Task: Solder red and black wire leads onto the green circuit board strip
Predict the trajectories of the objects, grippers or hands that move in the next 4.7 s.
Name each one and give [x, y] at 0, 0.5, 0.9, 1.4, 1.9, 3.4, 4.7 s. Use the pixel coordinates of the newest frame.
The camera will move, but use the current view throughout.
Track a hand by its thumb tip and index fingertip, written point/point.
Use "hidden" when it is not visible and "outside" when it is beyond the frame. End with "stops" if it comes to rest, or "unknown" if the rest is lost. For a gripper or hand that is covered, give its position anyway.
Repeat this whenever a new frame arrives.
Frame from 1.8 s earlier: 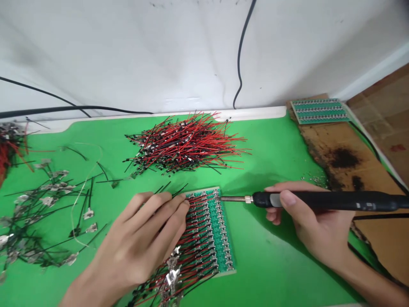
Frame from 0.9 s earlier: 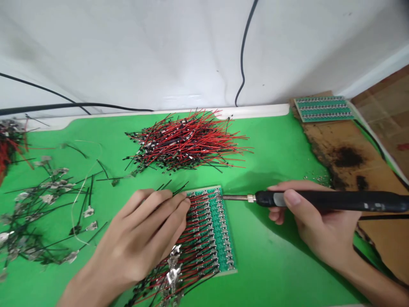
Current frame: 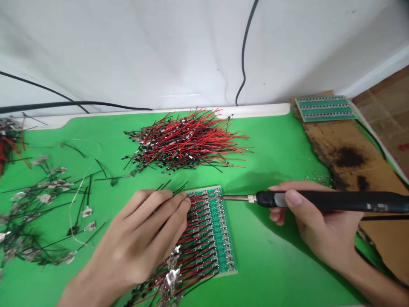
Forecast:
black soldering iron: [318, 200] [316, 200] [316, 200] [316, 200] [315, 200] [320, 197] [315, 190]
left hand: [178, 213]/[188, 206] [181, 213]/[191, 206] [178, 216]/[188, 206] [179, 215]/[188, 207] [178, 215]/[187, 207] [177, 210]/[187, 204] [114, 204]/[118, 192]

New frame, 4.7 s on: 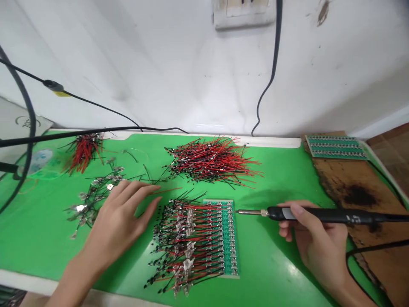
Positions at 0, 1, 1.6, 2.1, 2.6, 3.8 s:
black soldering iron: [313, 215] [314, 220] [309, 220] [311, 223] [312, 230] [313, 232]
red and black wire lead: [160, 191] [216, 208] stops
left hand: [156, 197]/[160, 189] [210, 214]/[217, 210] [208, 221]/[215, 212] [211, 223]/[216, 218] stops
right hand: [288, 204]/[279, 208] [287, 209]/[277, 211] [286, 210]/[278, 210] [285, 212]/[276, 213] [286, 218]/[276, 219] [286, 221]/[276, 219]

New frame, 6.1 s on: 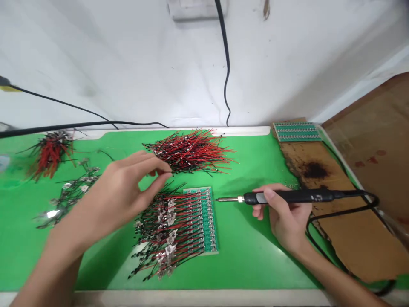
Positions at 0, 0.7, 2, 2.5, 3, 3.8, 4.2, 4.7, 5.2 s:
black soldering iron: [281, 197] [282, 198] [281, 197] [277, 201] [273, 201] [274, 207] [272, 205] stops
red and black wire lead: hidden hidden [109, 191] [195, 199] [217, 196] [215, 203] [213, 200] [214, 200] [237, 205]
left hand: [168, 177]/[172, 176] [159, 214]/[166, 207] [98, 203]/[100, 196] [178, 203]/[184, 201] [203, 193]/[213, 195] [203, 204]/[207, 196] [200, 203]/[208, 197] [192, 198]/[204, 203] [237, 207]/[240, 204]
right hand: [263, 188]/[255, 194] [261, 190]/[256, 194] [261, 189]/[255, 192] [267, 193]/[255, 195] [258, 192]/[251, 206] [255, 198]/[250, 211] [254, 196]/[250, 209] [256, 196]/[251, 208] [251, 199]/[249, 211]

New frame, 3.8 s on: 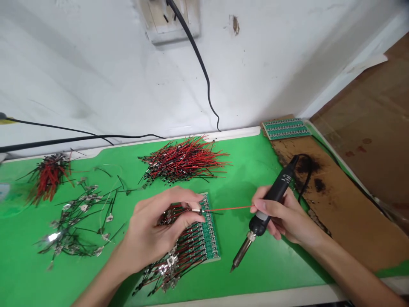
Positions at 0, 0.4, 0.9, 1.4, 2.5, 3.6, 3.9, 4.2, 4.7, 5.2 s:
red and black wire lead: [211, 210] [209, 207] [210, 206] [232, 209] [192, 205] stops
left hand: [198, 212]/[201, 204] [196, 210]/[201, 205] [188, 207]/[198, 211] [231, 212]/[234, 208] [186, 215]/[191, 214] [189, 216]/[193, 218] stops
right hand: [249, 201]/[247, 213] [248, 199]/[247, 212] [249, 198]/[247, 210] [245, 202]/[246, 213] [250, 198]/[245, 199] stops

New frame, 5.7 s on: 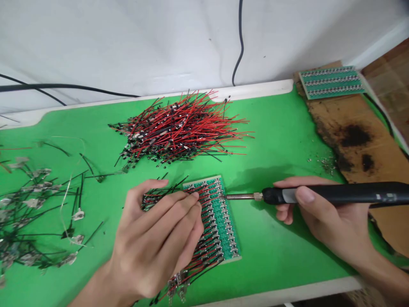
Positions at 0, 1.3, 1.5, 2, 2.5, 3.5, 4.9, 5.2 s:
black soldering iron: [320, 194] [325, 187] [321, 187] [322, 187] [333, 187] [328, 183] [334, 207] [328, 204]
red and black wire lead: hidden hidden hidden hidden hidden [109, 193] [193, 212] [202, 205]
left hand: [197, 211]/[205, 212] [193, 213]/[204, 212] [190, 211]/[197, 213] [169, 188]/[174, 176] [114, 188]/[125, 175] [75, 216]/[97, 197] [173, 234]/[189, 218] [188, 220]/[200, 210]
right hand: [291, 190]/[276, 187] [301, 180]/[280, 183] [296, 179]/[277, 184] [297, 181]/[273, 185] [317, 178]/[283, 183] [307, 177]/[282, 181] [297, 204]/[273, 195] [294, 199]/[274, 192]

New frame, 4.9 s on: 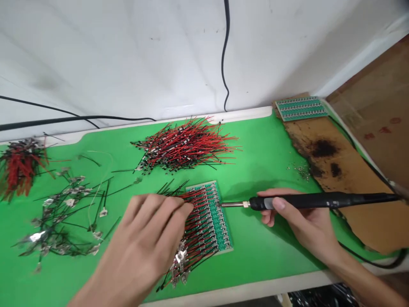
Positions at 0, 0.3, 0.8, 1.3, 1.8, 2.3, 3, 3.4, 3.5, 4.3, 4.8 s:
black soldering iron: [297, 201] [293, 199] [291, 199] [289, 198] [288, 198] [289, 199] [289, 199] [290, 199] [289, 199] [295, 198] [290, 196]
left hand: [179, 221]/[190, 210] [190, 214]/[199, 207] [187, 217]/[195, 209] [189, 222]/[196, 211] [187, 224]/[195, 214] [185, 223]/[195, 214] [187, 223]/[195, 216] [188, 223]/[197, 215] [189, 224]/[197, 216] [188, 219]/[196, 211] [167, 171]/[169, 161]
right hand: [271, 200]/[257, 196] [269, 196]/[257, 193] [270, 198]/[258, 193] [269, 196]/[258, 192] [269, 195]/[258, 192] [270, 197]/[259, 192] [270, 197]/[260, 193] [269, 197]/[259, 193] [270, 197]/[259, 193] [275, 193]/[262, 192] [269, 192]/[256, 192]

